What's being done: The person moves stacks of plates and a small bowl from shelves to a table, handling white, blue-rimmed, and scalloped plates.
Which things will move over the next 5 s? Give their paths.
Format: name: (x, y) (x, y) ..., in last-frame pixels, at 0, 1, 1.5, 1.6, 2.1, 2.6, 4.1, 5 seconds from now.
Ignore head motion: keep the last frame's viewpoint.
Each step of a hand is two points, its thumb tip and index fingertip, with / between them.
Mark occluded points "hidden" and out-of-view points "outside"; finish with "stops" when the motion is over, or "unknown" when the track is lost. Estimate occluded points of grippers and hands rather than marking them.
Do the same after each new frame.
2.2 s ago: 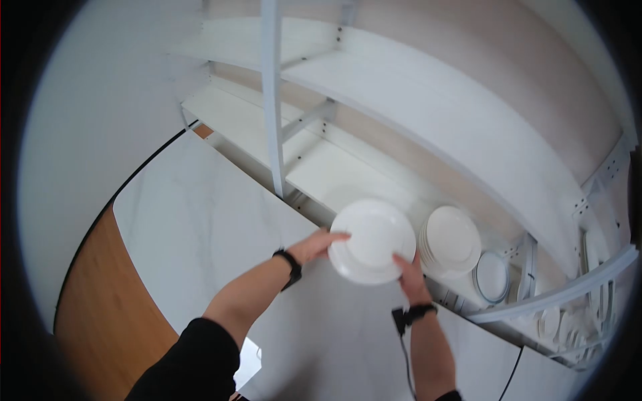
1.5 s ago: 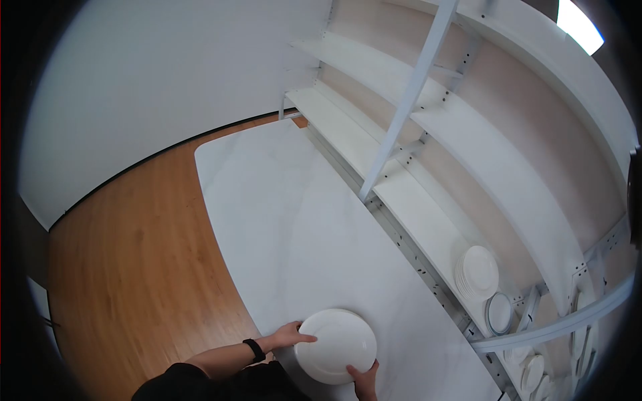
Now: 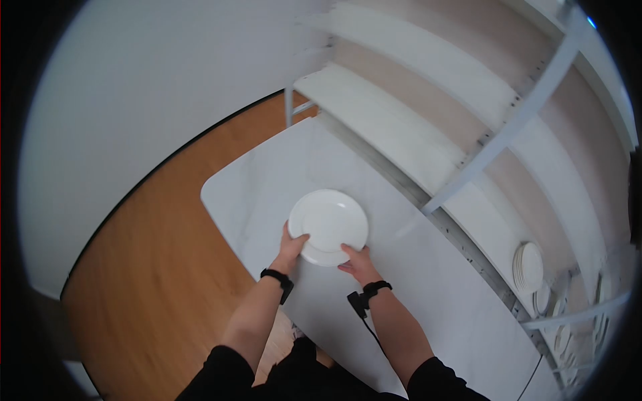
stack of large white plates: (528, 268) (527, 268) (521, 267) (521, 273) (492, 343) (464, 399) hidden hidden
left hand: (307, 236)/(292, 220) (521, 265)/(512, 258) (519, 259)/(511, 260) (518, 265)/(511, 267) (479, 343)/(461, 331) (446, 393)/(437, 377) unknown
right hand: (341, 245)/(354, 244) (531, 278)/(527, 283) (527, 277)/(522, 278) (528, 280)/(523, 279) (503, 356)/(501, 344) outside unknown

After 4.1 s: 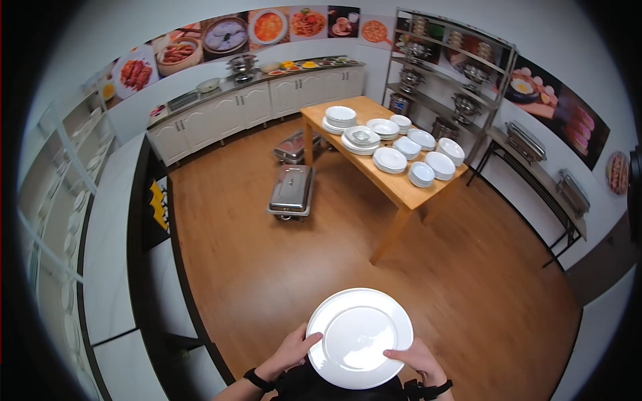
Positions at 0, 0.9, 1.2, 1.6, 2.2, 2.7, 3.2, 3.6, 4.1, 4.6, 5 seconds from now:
stack of large white plates: (359, 338) (501, 204) (510, 172) (503, 145) (471, 114) (434, 96) (402, 94) (385, 105) (382, 109) (383, 111) (369, 114)
left hand: (319, 333)/(319, 331) (480, 201)/(475, 207) (496, 169)/(492, 177) (492, 146)/(488, 155) (463, 120)/(461, 127) (430, 104)/(426, 111) (405, 104)/(400, 110) (391, 113)/(390, 121) (387, 117)/(386, 123) (390, 115)/(388, 126) (377, 118)/(375, 127)
right hand: (386, 354)/(393, 327) (509, 219)/(509, 219) (518, 187)/(517, 191) (512, 155)/(510, 157) (478, 122)/(474, 122) (440, 101)/(433, 100) (404, 95)/(397, 96) (385, 105)/(379, 108) (382, 109)/(376, 112) (384, 110)/(378, 114) (370, 114)/(363, 116)

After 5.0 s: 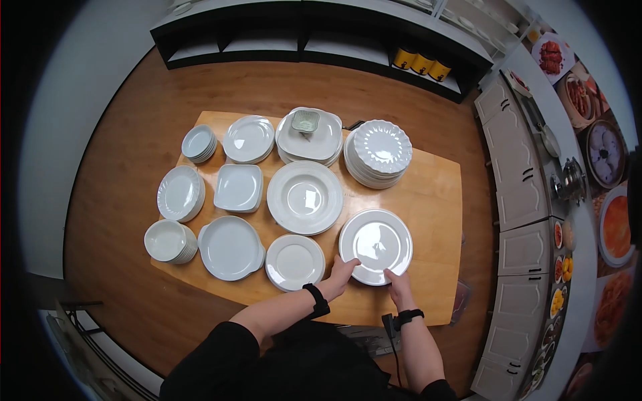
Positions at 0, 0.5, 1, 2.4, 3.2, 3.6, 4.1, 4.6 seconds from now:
stack of large white plates: (375, 247) (378, 222) (378, 222) (378, 222) (378, 222) hidden hidden hidden
left hand: (358, 262)/(348, 254) (359, 260)/(349, 247) (275, 331)/(278, 327) (134, 339)/(138, 338) (101, 210)/(102, 212) (113, 144)/(115, 146) (123, 141)/(125, 143) (131, 76)/(132, 77)
right hand: (384, 271)/(391, 260) (398, 295)/(402, 286) (369, 380)/(366, 381) (133, 268)/(135, 269) (161, 164)/(158, 167) (188, 166)/(185, 168) (169, 69)/(169, 70) (180, 59)/(181, 61)

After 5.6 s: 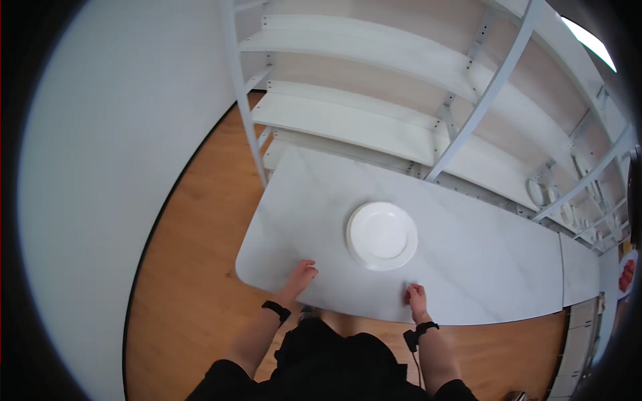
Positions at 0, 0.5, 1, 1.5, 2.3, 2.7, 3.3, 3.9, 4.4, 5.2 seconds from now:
stack of white plates: (382, 236) (382, 233) (388, 221) (388, 232) stops
left hand: (314, 270)/(314, 264) (361, 211)/(354, 217) (364, 209)/(360, 214) (330, 247)/(331, 246) (375, 321)/(374, 308) (444, 322)/(444, 311) (504, 302)/(504, 291) (521, 259)/(519, 240) unknown
right hand: (410, 286)/(409, 287) (403, 232)/(404, 230) (405, 221)/(405, 220) (425, 290)/(421, 289) outside (453, 398)/(452, 397) (521, 329)/(524, 323) (520, 256)/(526, 245) (536, 203)/(531, 206) (532, 205)/(530, 205)

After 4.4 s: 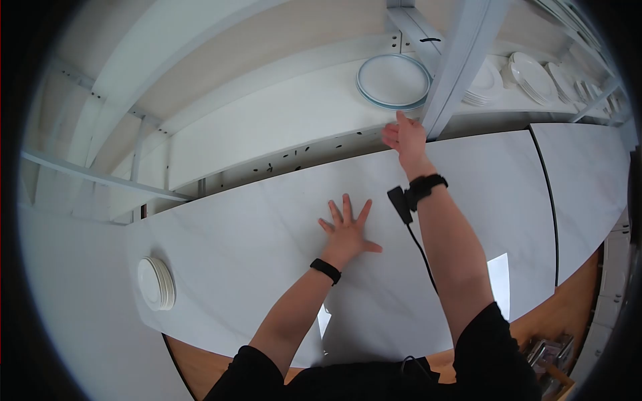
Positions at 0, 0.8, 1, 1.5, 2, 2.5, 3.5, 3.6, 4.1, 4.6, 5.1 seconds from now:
blue-rimmed plates: (393, 81) (384, 91) (386, 88) (390, 85) (375, 115) (402, 225) outside outside outside outside hidden
right hand: (396, 111)/(395, 117) (396, 114)/(396, 114) (402, 108)/(402, 110) (396, 111)/(396, 109) (387, 143)/(387, 142) (420, 258)/(418, 254) outside outside outside outside unknown

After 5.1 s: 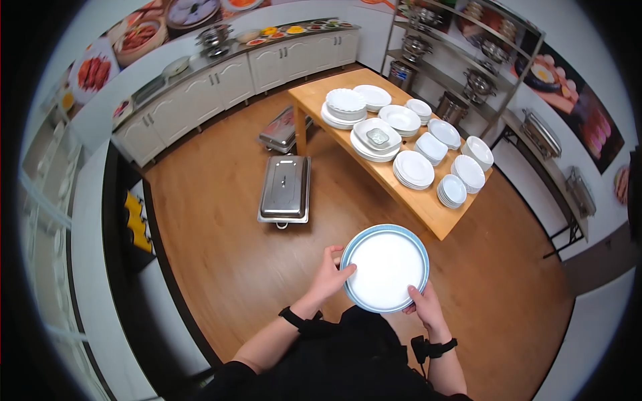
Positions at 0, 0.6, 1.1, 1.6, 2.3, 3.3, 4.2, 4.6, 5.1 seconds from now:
blue-rimmed plates: (384, 268) (415, 185) (417, 172) (415, 171) hidden hidden hidden hidden hidden
left hand: (354, 264)/(343, 250) (401, 181)/(394, 172) (404, 166)/(393, 162) (386, 156)/(385, 159) (228, 289)/(230, 288) (182, 351)/(183, 350) unknown
right hand: (412, 285)/(412, 278) (429, 200)/(426, 201) (428, 185)/(427, 188) (427, 190)/(434, 190) (258, 183)/(252, 181) (139, 270)/(138, 271) unknown

